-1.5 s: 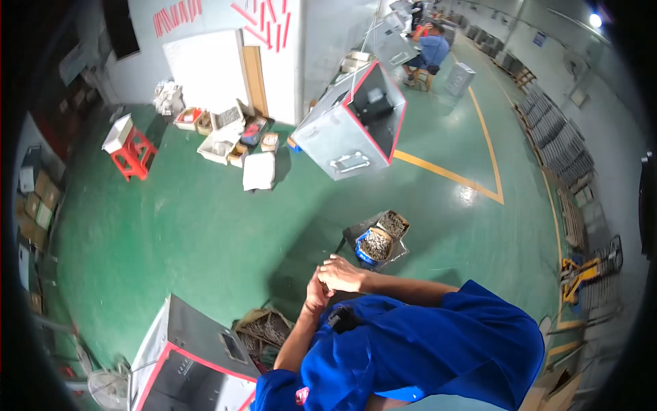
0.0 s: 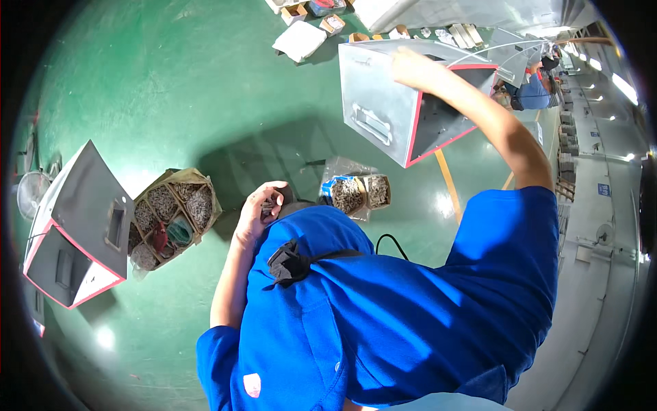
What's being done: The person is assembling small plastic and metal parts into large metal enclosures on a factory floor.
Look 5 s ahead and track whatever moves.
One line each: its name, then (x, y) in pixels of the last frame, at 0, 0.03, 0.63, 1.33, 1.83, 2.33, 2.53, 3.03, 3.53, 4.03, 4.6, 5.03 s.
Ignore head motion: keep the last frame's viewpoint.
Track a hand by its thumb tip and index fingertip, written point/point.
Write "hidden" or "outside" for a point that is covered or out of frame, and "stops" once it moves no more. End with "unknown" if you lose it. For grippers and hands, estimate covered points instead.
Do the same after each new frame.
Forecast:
gray metal enclosure with red taped rim: (411, 101) (410, 101) (388, 106) (358, 110) (355, 119) (360, 118) (360, 116) (358, 111) (357, 107) (315, 122) stops
handful of small white plugs: (269, 207) (269, 207) (269, 197) (270, 195) (265, 198) (259, 200) (259, 200) (259, 201) (257, 199) hidden hidden hidden
left hand: (270, 189)/(283, 186) (270, 189)/(283, 186) (258, 175)/(282, 164) (255, 171)/(276, 157) (245, 175)/(274, 151) (237, 177)/(264, 151) unknown
right hand: (404, 72)/(407, 70) (403, 75)/(405, 72) (367, 85)/(361, 72) (275, 181)/(264, 176) (318, 84)/(312, 79) (350, 92)/(348, 90) (347, 89)/(343, 85) (333, 78)/(333, 75) (311, 99)/(290, 87) (387, 169)/(386, 174) (369, 196)/(375, 198) (370, 196)/(375, 196)

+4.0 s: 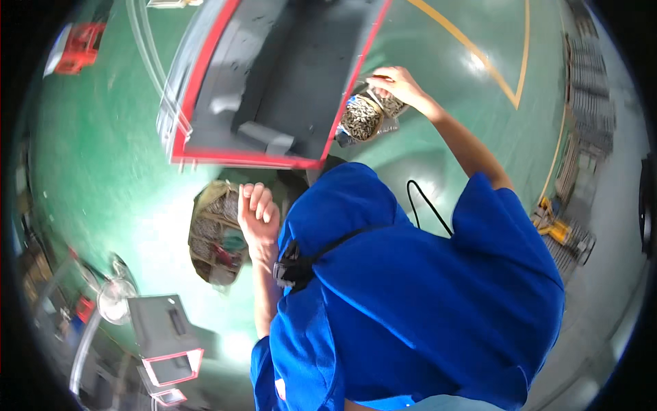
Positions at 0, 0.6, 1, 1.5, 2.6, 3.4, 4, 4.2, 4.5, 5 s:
gray metal enclosure with red taped rim: (279, 77) (279, 77) (279, 77) (279, 77) (279, 77) (234, 95) (258, 93) (258, 106) (251, 130) (243, 169)
left hand: (239, 189)/(246, 197) (239, 241)/(242, 233) (256, 221)/(262, 216) (250, 213)/(255, 219) (181, 251)/(185, 245) (165, 196)/(164, 195) (173, 203)/(172, 198) (176, 217)/(167, 208) (212, 258)/(207, 250) (305, 250)/(323, 261)
right hand: (368, 83)/(371, 89) (379, 108)/(386, 107) (380, 108)/(385, 105) (391, 107)/(394, 106) (188, 258)/(172, 260) (211, 267)/(207, 266) (226, 238)/(232, 232) (273, 146)/(286, 145) (321, 134)/(322, 136) (352, 193)/(353, 189)

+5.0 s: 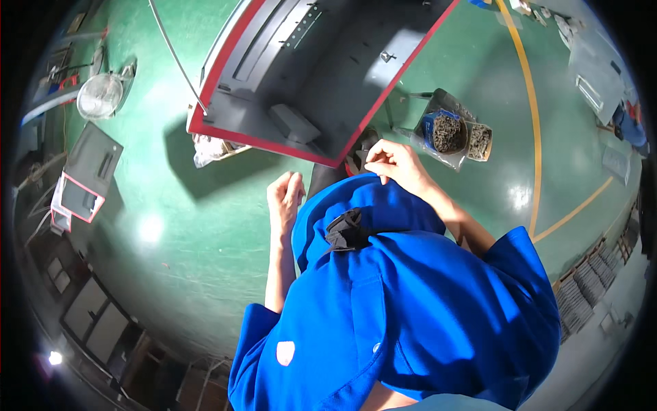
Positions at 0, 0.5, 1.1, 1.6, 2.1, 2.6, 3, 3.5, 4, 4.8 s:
gray metal enclosure with red taped rim: (313, 72) (285, 71) (282, 59) (287, 56) (290, 52) (289, 53) (273, 44) (274, 51) (271, 59) (263, 61)
small white plug: hidden hidden (437, 123) (467, 85) (443, 22) (398, 12) hidden hidden hidden hidden
left hand: (294, 171)/(298, 192) (263, 153)/(272, 177) (219, 156)/(226, 175) (274, 141)/(279, 162) (337, 153)/(336, 171) (306, 166)/(314, 177) (298, 175)/(306, 183) (303, 157)/(310, 169) (321, 146)/(327, 158) (425, 63)/(451, 62)
right hand: (369, 164)/(372, 162) (405, 155)/(406, 153) (442, 130)/(436, 126) (476, 86)/(470, 81) (451, 21)/(445, 16) (404, 9)/(404, 8) (384, 18)/(382, 16) (371, 21)/(371, 23) (366, 30)/(367, 22) (450, 92)/(452, 85)

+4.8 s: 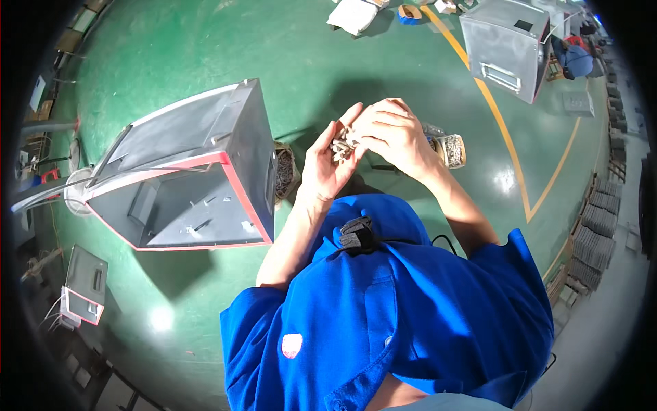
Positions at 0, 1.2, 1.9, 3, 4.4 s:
gray metal enclosure with red taped rim: (506, 46) (495, 44) (502, 50) (502, 53) (472, 61)
handful of small white plugs: (342, 145) (365, 118) (359, 117) (368, 120) (396, 119)
left hand: (331, 121)/(358, 107) (367, 101)/(375, 100) (362, 97)/(372, 98) (373, 100)/(383, 105) (399, 85)/(403, 124)
right hand: (363, 141)/(361, 134) (506, 50)/(508, 52) (510, 59)/(509, 61) (512, 79)/(514, 81) (518, 100)/(506, 100)

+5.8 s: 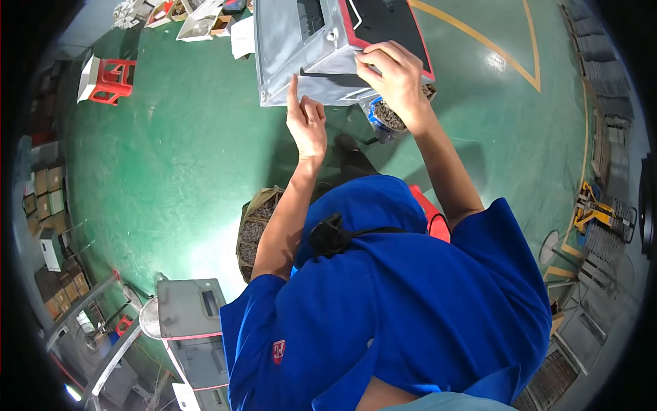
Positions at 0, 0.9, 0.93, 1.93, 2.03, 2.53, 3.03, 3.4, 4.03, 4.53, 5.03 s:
gray metal enclosure with red taped rim: (339, 49) (324, 44) (326, 44) (360, 37) (357, 43) (334, 74) (302, 93) (285, 116) (278, 114) (277, 217) (277, 217)
left hand: (307, 98)/(294, 77) (304, 94)/(295, 69) (306, 95)/(296, 70) (329, 159)/(307, 135) (327, 166)/(306, 146) (332, 176)/(300, 164) (336, 179)/(306, 158) (341, 189)/(309, 161) (295, 252)/(286, 239) (305, 252)/(313, 244) (330, 255)/(338, 250)
right hand: (361, 60)/(368, 60) (345, 57)/(353, 59) (346, 57)/(355, 60) (435, 92)/(436, 93) (427, 96)/(427, 95) (420, 95)/(420, 96) (453, 6)/(452, 1) (242, 208)/(239, 205) (252, 193)/(247, 188) (196, 269)/(189, 257) (346, 238)/(346, 227)

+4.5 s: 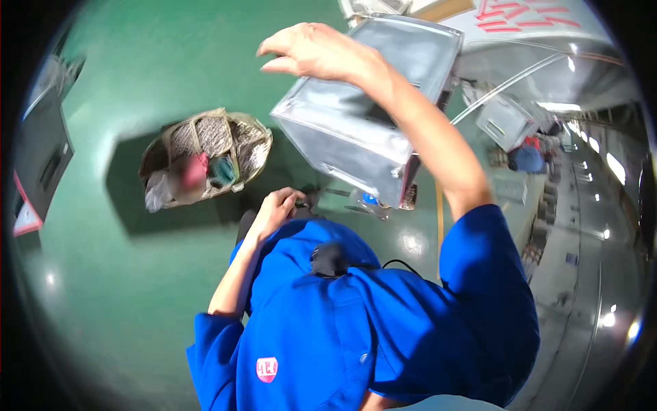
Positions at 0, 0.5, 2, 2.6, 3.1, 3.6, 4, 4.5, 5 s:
left hand: (295, 196)/(302, 199) (326, 218)/(331, 222) (347, 210)/(358, 216) (361, 207)/(369, 212) (353, 209)/(360, 209) (367, 204)/(373, 207) (377, 204)/(381, 207) (372, 204)/(371, 210) (353, 201)/(347, 209)
right hand: (273, 71)/(274, 59) (394, 214)/(395, 208) (369, 233)/(369, 226) (374, 229)/(373, 226) (369, 226)/(366, 221) (380, 219)/(384, 216) (386, 210)/(390, 209) (383, 208)/(379, 209) (351, 210)/(346, 212)

